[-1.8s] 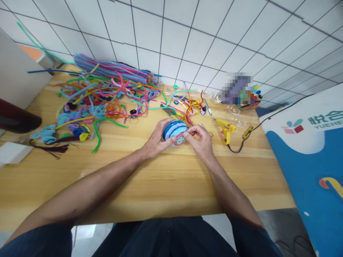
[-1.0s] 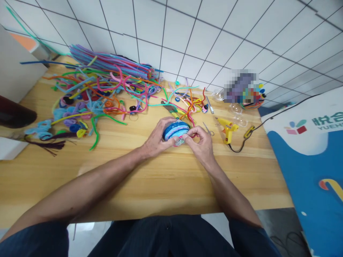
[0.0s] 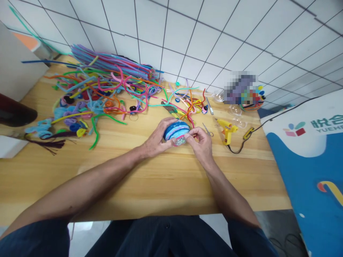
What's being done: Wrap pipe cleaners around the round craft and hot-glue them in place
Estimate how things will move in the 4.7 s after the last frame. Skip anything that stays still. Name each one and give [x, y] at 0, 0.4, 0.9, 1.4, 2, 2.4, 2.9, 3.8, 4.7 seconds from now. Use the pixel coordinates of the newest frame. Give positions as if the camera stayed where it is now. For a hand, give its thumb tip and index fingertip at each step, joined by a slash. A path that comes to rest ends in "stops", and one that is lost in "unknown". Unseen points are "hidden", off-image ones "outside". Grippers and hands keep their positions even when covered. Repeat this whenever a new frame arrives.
left hand: [177, 143]/[178, 122] [178, 138]/[171, 122] [176, 138]/[170, 122] [179, 138]/[170, 121] [177, 137]/[172, 120] [178, 138]/[174, 121] [181, 140]/[175, 122] [180, 139]/[174, 122] [177, 142]/[172, 120]

